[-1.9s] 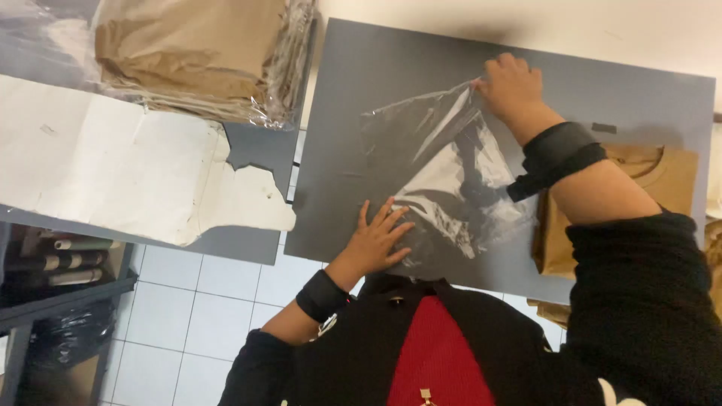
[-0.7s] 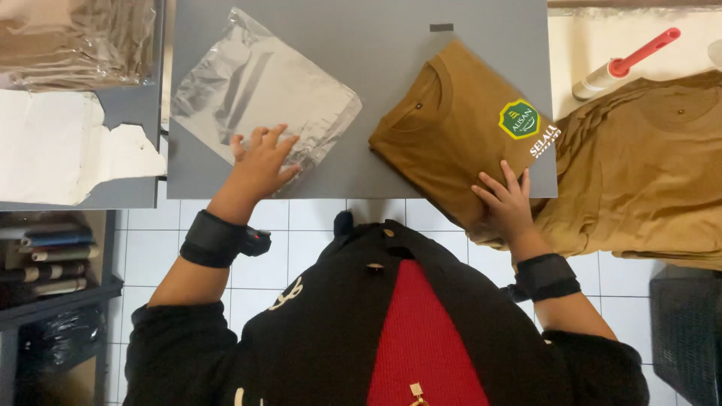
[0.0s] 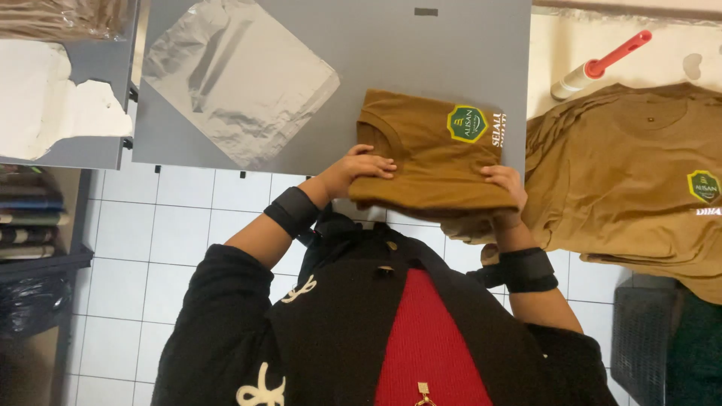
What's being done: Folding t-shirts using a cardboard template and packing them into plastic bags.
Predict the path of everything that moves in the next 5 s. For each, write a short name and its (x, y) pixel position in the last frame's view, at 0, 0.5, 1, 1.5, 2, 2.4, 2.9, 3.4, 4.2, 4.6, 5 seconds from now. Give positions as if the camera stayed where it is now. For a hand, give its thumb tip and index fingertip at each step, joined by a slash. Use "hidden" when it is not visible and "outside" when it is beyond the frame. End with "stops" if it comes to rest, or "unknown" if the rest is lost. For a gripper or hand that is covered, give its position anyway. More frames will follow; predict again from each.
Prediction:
clear plastic bag: (239, 79) (239, 79) (239, 79) (239, 79) (290, 73) (332, 92) (332, 72) (297, 64) (329, 74) (306, 60) (331, 64)
folded brown t-shirt with green logo: (433, 155) (439, 131) (425, 136) (403, 180) (438, 182) (442, 171) (356, 175) (348, 171) (347, 166) (345, 148) (348, 128)
left hand: (371, 182)/(390, 176) (396, 106)/(380, 109) (390, 121)/(382, 109) (354, 178)/(358, 128) (319, 143)/(323, 135) (336, 144)/(338, 142) (327, 110)/(335, 104) (325, 98)/(329, 89) (324, 97)/(326, 88) (356, 132)/(364, 122) (338, 160)/(342, 130)
right hand: (487, 184)/(484, 179) (499, 132)/(507, 136) (473, 134)/(456, 103) (432, 184)/(420, 165) (448, 184)/(458, 168) (448, 176)/(462, 158) (383, 207)/(390, 183) (367, 195)/(369, 170) (366, 180)/(378, 168) (358, 151)/(368, 147) (371, 133)/(379, 112)

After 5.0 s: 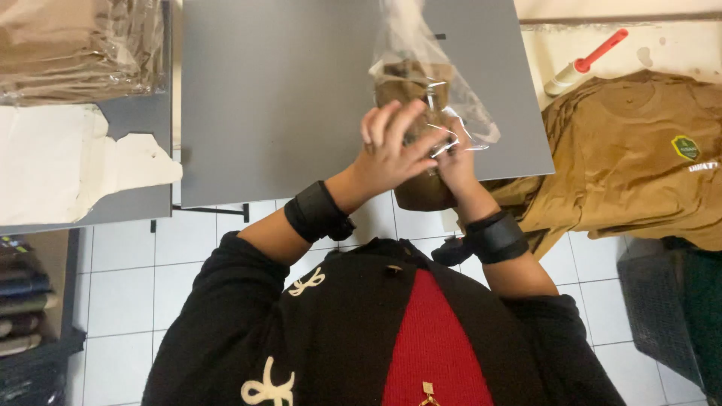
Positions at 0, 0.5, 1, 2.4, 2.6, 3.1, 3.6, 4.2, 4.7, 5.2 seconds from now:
clear plastic bag: (423, 73) (468, 67) (403, 115) (368, 132) (366, 128) (360, 128) (352, 114) (344, 129) (364, 94) (359, 94)
folded brown t-shirt with green logo: (417, 135) (464, 97) (458, 130) (431, 139) (427, 137) (411, 134) (408, 130) (406, 138) (427, 124) (430, 123)
left hand: (434, 159)/(445, 128) (402, 156)/(417, 146) (311, 134)/(290, 109) (300, 143)/(285, 117) (300, 143)/(283, 119) (295, 144)/(280, 121) (293, 148)/(277, 117) (283, 152)/(281, 121) (296, 148)/(287, 122) (306, 149)/(302, 135)
right hand: (431, 139)/(436, 119) (478, 110)/(482, 95) (452, 125)/(435, 115) (441, 127)/(428, 120) (432, 130)/(417, 122) (416, 129)/(403, 100) (426, 153)/(414, 156) (387, 188)/(358, 179) (383, 149)/(363, 127) (418, 102)/(383, 109)

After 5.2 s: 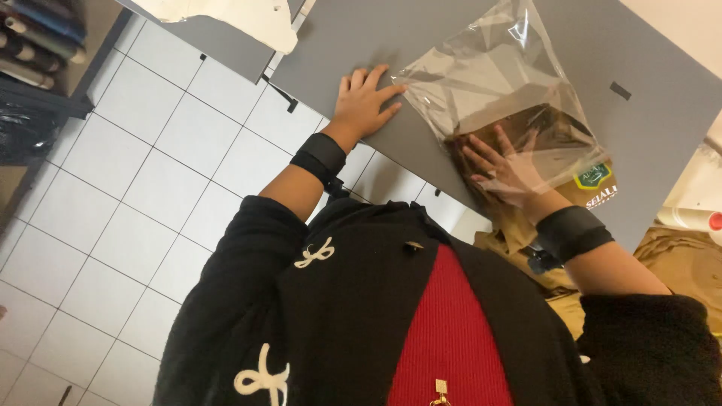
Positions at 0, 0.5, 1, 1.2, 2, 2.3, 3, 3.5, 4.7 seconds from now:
clear plastic bag: (499, 99) (495, 108) (487, 102) (473, 106) (474, 99) (470, 89) (487, 72) (497, 47) (490, 55)
folded brown t-shirt with green logo: (528, 167) (525, 170) (519, 165) (507, 165) (490, 163) (488, 153) (452, 126) (449, 114) (432, 109)
left hand: (397, 107)/(403, 90) (402, 143)/(420, 132) (413, 157)/(439, 151) (409, 155)/(435, 145) (415, 149)/(427, 115) (404, 131)/(415, 104) (461, 185)/(474, 156) (471, 137)/(490, 100) (476, 142)/(509, 113)
right hand: (534, 140)/(496, 121) (461, 176)/(446, 153) (492, 175)/(491, 138) (510, 146)/(517, 108) (496, 136)/(523, 105) (516, 183)/(529, 147) (503, 178)/(514, 157) (503, 155)/(509, 148) (474, 148)/(482, 151)

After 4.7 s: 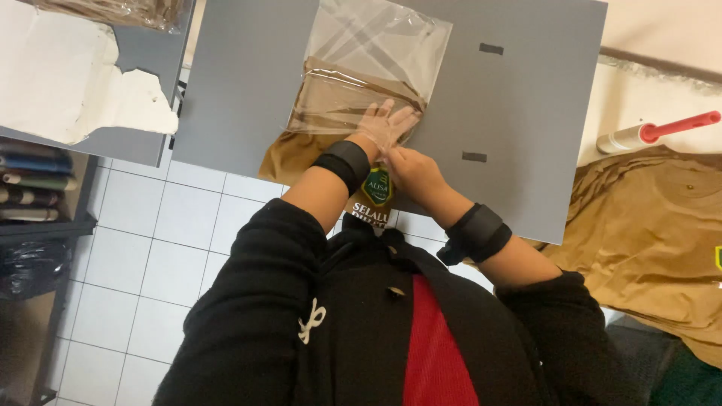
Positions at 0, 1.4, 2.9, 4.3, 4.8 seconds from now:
clear plastic bag: (370, 72) (372, 82) (365, 128) outside (357, 113)
folded brown t-shirt with green logo: (345, 135) (355, 146) (368, 142) outside (352, 97)
left hand: (398, 150)/(418, 113) (291, 146)/(291, 132) (233, 91)/(242, 70) unknown
right hand: (387, 162)/(395, 162) (417, 194)/(422, 168) (465, 129)/(449, 123) outside (456, 157)/(439, 146)

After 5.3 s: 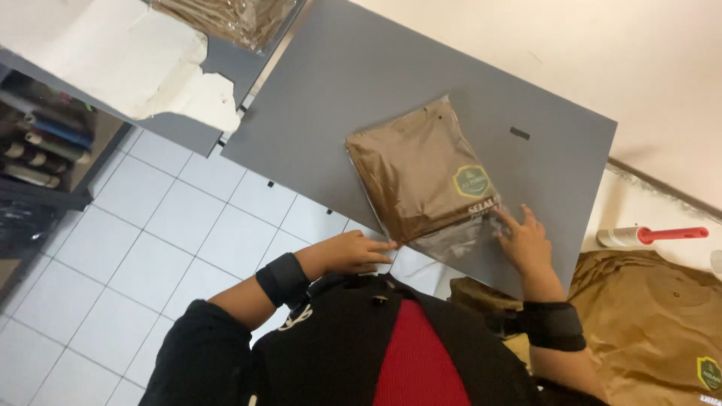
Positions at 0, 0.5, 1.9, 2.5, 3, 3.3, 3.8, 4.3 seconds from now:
clear plastic bag: (429, 180) (423, 172) (440, 205) (572, 75) (441, 147) (434, 147) (434, 148) (438, 153)
folded brown t-shirt with green logo: (423, 169) (417, 169) (426, 210) (550, 90) (445, 136) (438, 138) (434, 146) (438, 151)
left hand: (370, 270)/(388, 261) (362, 210)/(368, 183) (474, 137)/(455, 129) outside (363, 164)/(373, 163) (348, 191)/(360, 184) (356, 187)/(361, 185) (365, 170)/(364, 172)
right hand: (498, 235)/(488, 218) (449, 256)/(444, 232) (510, 241)/(495, 253) (660, 132)/(667, 138) (478, 228)/(477, 221) (460, 241)/(459, 237) (472, 227)/(472, 228) (472, 215)/(474, 226)

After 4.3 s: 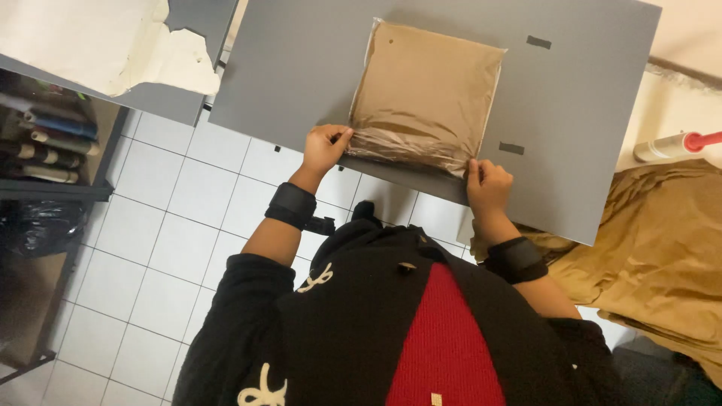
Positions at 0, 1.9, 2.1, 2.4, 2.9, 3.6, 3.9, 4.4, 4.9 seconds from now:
clear plastic bag: (426, 98) hidden outside outside outside outside outside outside outside
folded brown t-shirt with green logo: (426, 96) hidden outside outside outside outside outside outside outside
left hand: (350, 130)/(350, 133) (162, 77)/(160, 71) (170, 68)/(162, 60) (175, 56)/(162, 48) (181, 50)/(165, 39) outside outside outside outside

